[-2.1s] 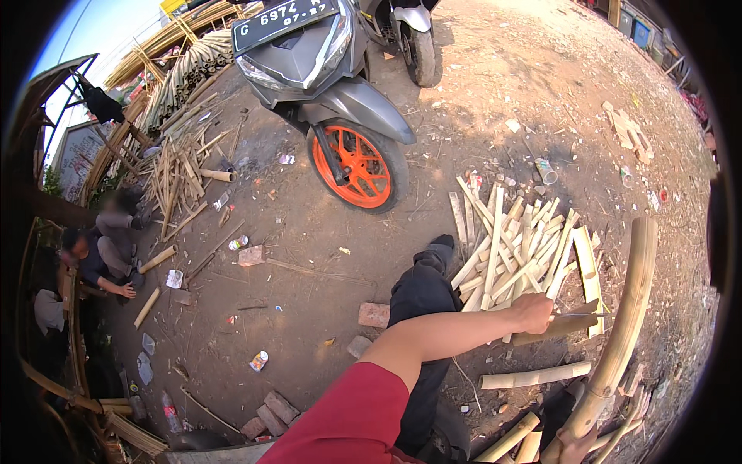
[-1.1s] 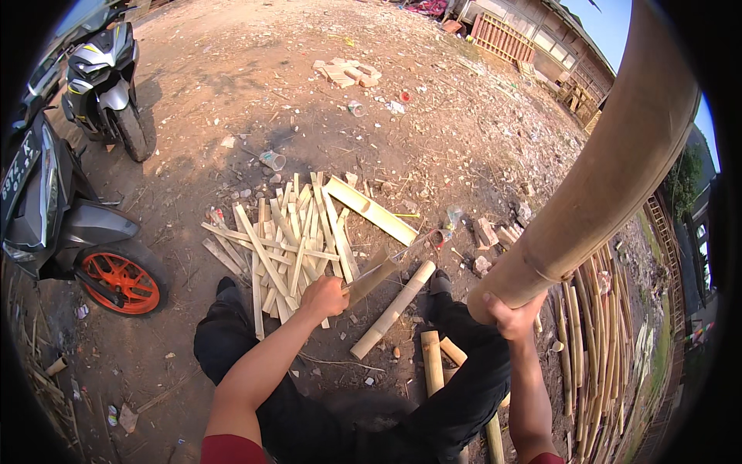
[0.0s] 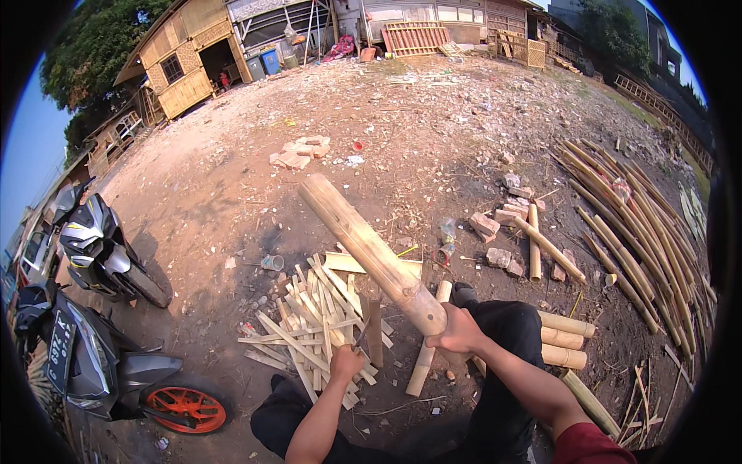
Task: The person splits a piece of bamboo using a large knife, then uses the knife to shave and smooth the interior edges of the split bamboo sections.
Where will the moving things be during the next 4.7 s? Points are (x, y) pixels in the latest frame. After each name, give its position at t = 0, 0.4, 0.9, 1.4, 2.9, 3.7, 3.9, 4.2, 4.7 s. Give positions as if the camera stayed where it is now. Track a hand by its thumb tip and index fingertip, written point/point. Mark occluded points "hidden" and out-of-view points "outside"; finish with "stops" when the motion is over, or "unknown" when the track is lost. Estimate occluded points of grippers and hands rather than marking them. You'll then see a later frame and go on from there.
large knife with wooden handle: (362, 334) (360, 350) (351, 340) (352, 337) (351, 348) (370, 355) (363, 351) stops
thick bamboo log mallet: (374, 255) (379, 301) (444, 157) (357, 234) (384, 282) (387, 306) (383, 169) (430, 217) (398, 175)
narrow bamboo slat: (374, 331) (375, 341) (357, 345) (355, 347) (355, 342) (377, 334) (370, 329) (377, 335) (368, 332)
narrow bamboo strip: hidden hidden hidden hidden (341, 333) (367, 330) (358, 325) (367, 331) (357, 326)
left hand: (358, 354)/(352, 354) (353, 366)/(344, 365) (345, 372)/(339, 372) (344, 375)/(338, 374) (352, 374)/(345, 372) (366, 372)/(361, 370) stops
right hand: (427, 343)/(436, 311) (425, 363)/(433, 333) (414, 291)/(419, 243) (408, 336)/(414, 300) (420, 350)/(424, 330) (432, 356)/(433, 335) (428, 269)/(429, 242) (421, 335)/(424, 303) (430, 297)/(431, 274)

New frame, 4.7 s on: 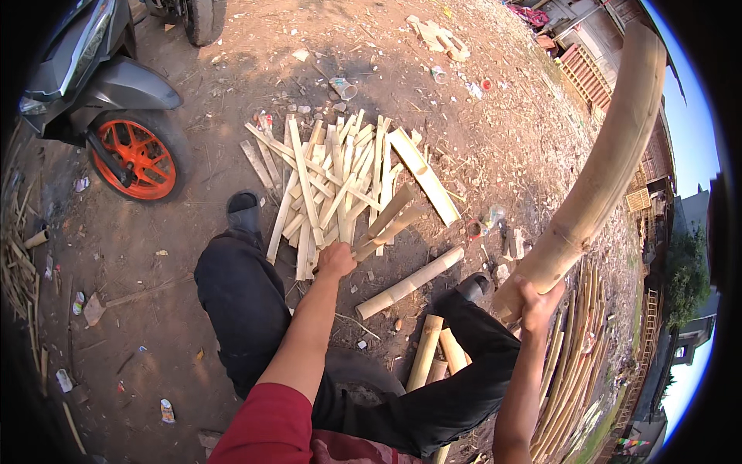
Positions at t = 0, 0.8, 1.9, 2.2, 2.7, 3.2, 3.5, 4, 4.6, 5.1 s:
large knife with wooden handle: (364, 245) (361, 249) (372, 167) (376, 152) (384, 158) (418, 178) (390, 178) (389, 181) (393, 160) (330, 142)
thick bamboo log mallet: (597, 186) (533, 211) (507, 247) (665, 234) (502, 229) (471, 200) (616, 231) (472, 184) (540, 211) (383, 300)
narrow bamboo slat: (388, 232) (387, 239) (368, 138) (369, 137) (373, 147) (392, 163) (379, 158) (366, 161) (413, 191) (392, 181)
narrow bamboo strip: (385, 217) (382, 224) hidden hidden hidden hidden hidden hidden (403, 120) (398, 130)
left hand: (352, 261)/(347, 255) (348, 267)/(343, 261) (380, 184)/(375, 190) (379, 187)/(376, 191) (382, 194)/(383, 200) (407, 209)/(404, 212) (392, 197)/(386, 202) (392, 197)/(387, 198) (370, 197)/(369, 196) (333, 160)/(330, 156)
right hand: (516, 279)/(529, 263) (442, 292)/(459, 276) (434, 340)/(455, 321) (558, 332)/(585, 302) (456, 317)/(466, 298) (450, 324)/(472, 300) (515, 317)/(538, 291) (450, 318)/(475, 298) (477, 311)/(488, 288) (367, 337)/(380, 339)

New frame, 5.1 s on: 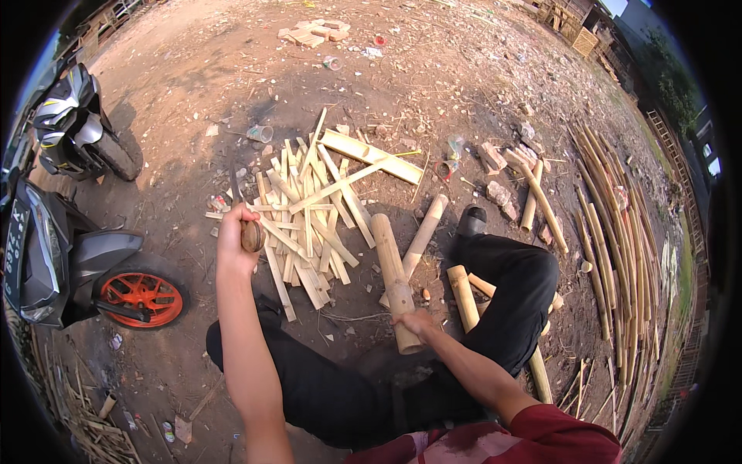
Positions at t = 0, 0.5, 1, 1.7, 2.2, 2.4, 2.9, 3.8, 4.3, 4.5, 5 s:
large knife with wooden handle: (240, 203) (242, 215) (245, 219) (269, 205) (253, 194) (252, 189) (291, 167) (277, 168) (303, 169) (357, 182) (372, 194)
thick bamboo log mallet: (394, 282) (433, 243) stops
half-split bamboo section: (372, 157) (372, 157) (372, 157) (367, 248) (418, 109) (428, 104) (369, 199) (389, 199) (374, 203) (374, 202) (371, 193)
narrow bamboo slat: (339, 186) (339, 186) (339, 186) (322, 233) (322, 201) stops
left hand: (251, 213)/(247, 212) (254, 241)/(252, 235) (260, 245)/(258, 242) (275, 240)/(272, 230) (266, 221)/(265, 213) (275, 218)/(265, 202) (306, 218)/(301, 193) (292, 213)/(288, 197) (313, 215)/(301, 213) (352, 230)/(341, 235) (357, 243)/(344, 239)
right hand: (396, 322)/(412, 316) (400, 251)/(417, 228) (391, 191)/(393, 189) (372, 226)/(382, 224) (422, 109)/(427, 106) (426, 110)/(431, 104) (381, 207)/(386, 201) (409, 199)/(415, 189) (383, 216)/(387, 202) (382, 214)/(391, 196) (372, 202)/(385, 181)

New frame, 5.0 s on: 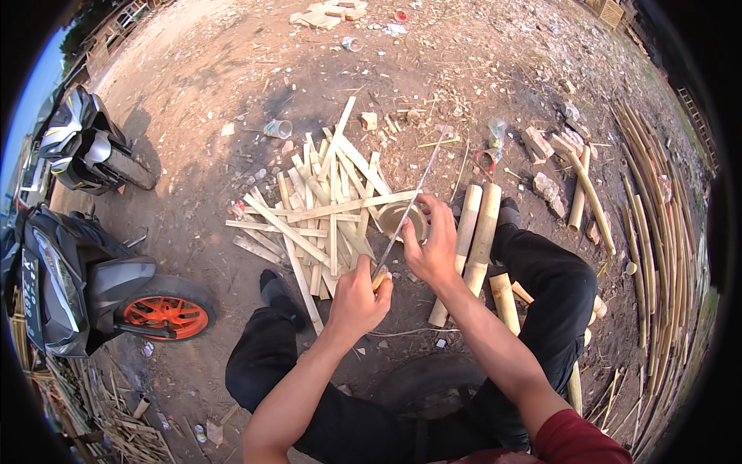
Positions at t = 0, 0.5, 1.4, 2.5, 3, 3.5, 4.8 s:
large knife with wooden handle: (406, 215) (410, 201) (416, 191) (419, 194) (419, 195) (415, 200) (405, 207)
thick bamboo log mallet: (481, 246) (481, 246) (481, 246) (481, 246) (481, 246) (481, 246) (579, 87)
left hand: (387, 277)/(373, 272) (400, 277)/(386, 271) (406, 268)/(392, 263) (409, 271)/(394, 265) (407, 272)/(393, 268) (394, 273)/(375, 257) (395, 251)/(381, 250)
right hand: (406, 223)/(421, 197) (412, 225)/(419, 201) (421, 205)/(424, 201) (424, 208)/(426, 194) (450, 191)/(445, 185) (420, 218)/(421, 196) (566, 186)/(569, 171)

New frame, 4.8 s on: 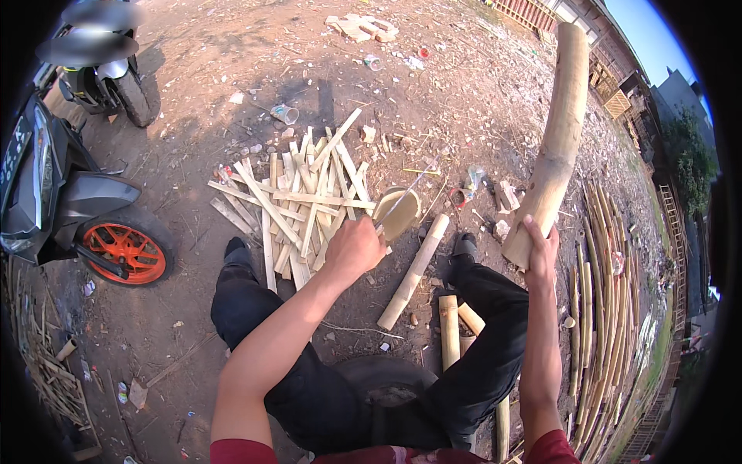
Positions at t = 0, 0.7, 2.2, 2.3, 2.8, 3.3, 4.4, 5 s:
large knife with wooden handle: (397, 204) (399, 209) (389, 205) (383, 208) (390, 216) (368, 220) (379, 220) (380, 218)
thick bamboo log mallet: (555, 151) (435, 191) (679, 120) (675, 135) (478, 140) (668, 152) (638, 171) (621, 72)
half-split bamboo section: (397, 212) (400, 219) (387, 217) (385, 217) (394, 221) (380, 218) (391, 211) (391, 208)
left hand: (378, 238)/(366, 235) (374, 246)/(363, 239) (363, 244)/(349, 241) (361, 245)/(348, 242) (362, 248)/(352, 243) (357, 246)/(346, 242) (358, 247)/(349, 243) (361, 244)/(353, 241)
right hand: (527, 218)/(531, 211) (456, 290)/(469, 256) (664, 109)/(674, 102) (649, 124)/(662, 112) (486, 246)/(501, 216) (630, 144)/(649, 125) (500, 219)/(521, 189) (590, 127)/(603, 107)

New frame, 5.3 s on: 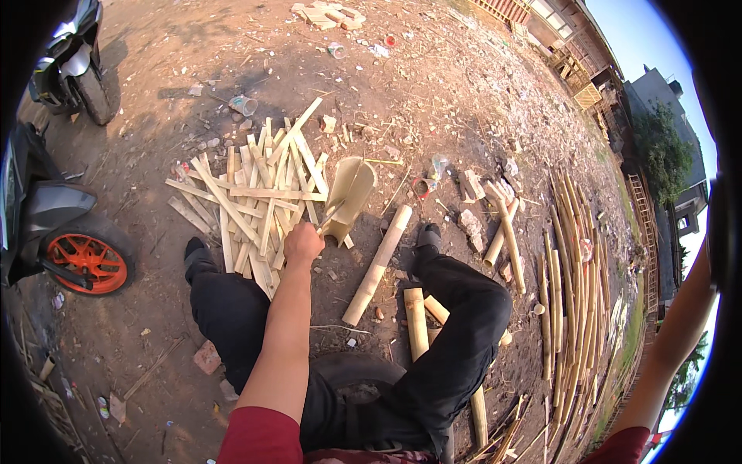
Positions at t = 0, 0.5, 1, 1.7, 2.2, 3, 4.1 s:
thick bamboo log mallet: (480, 129) (367, 200) (600, 66) (362, 193) (534, 100) (493, 112) (373, 198)
half-split bamboo section: (348, 197) (355, 203) (344, 201) (342, 197) (354, 195) (360, 192) (363, 191)

